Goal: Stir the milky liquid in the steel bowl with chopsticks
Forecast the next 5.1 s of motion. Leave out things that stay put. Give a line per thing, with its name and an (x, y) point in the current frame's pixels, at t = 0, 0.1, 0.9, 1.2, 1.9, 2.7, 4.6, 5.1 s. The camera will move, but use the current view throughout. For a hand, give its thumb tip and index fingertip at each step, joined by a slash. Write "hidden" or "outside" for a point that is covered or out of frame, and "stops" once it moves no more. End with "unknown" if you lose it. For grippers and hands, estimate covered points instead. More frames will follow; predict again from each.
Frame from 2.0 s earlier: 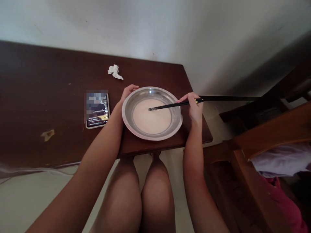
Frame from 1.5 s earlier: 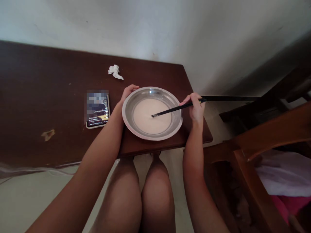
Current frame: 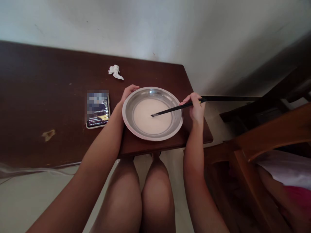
pair of black chopsticks: (179, 107) (174, 110) (174, 110) (179, 109) (180, 107) (177, 108) (180, 105) (180, 120)
right hand: (191, 93)/(184, 102) (188, 95)/(182, 103) (188, 94)/(182, 102) (191, 94)/(184, 102) (192, 92)/(185, 101) (190, 94)/(183, 102) (193, 92)/(186, 102) (192, 113)/(184, 119)

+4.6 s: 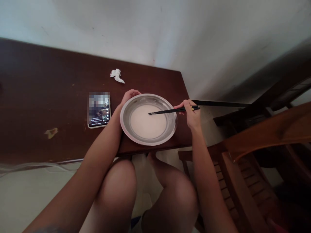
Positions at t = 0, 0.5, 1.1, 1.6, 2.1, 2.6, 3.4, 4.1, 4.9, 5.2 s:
pair of black chopsticks: (174, 111) (174, 124) (176, 126) (171, 124) (172, 127) (165, 126) (171, 131) (177, 128) (176, 129) (173, 124)
left hand: (138, 92)/(139, 94) (139, 92)/(138, 94) (139, 94)/(140, 94) (134, 98)/(134, 99) stops
right hand: (185, 100)/(179, 108) (184, 118)/(178, 123) (187, 119)/(181, 127) (184, 116)/(180, 123) (186, 115)/(181, 123) (179, 118)/(175, 123) (186, 118)/(180, 124) (189, 117)/(183, 123) (188, 117)/(182, 123) (187, 116)/(181, 121)

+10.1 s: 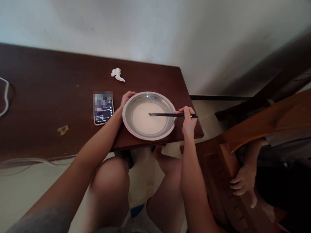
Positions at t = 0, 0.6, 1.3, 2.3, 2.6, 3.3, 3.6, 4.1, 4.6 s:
pair of black chopsticks: (173, 115) (168, 118) (175, 117) (167, 118) (174, 118) (174, 115) (170, 114) (175, 115) (173, 117)

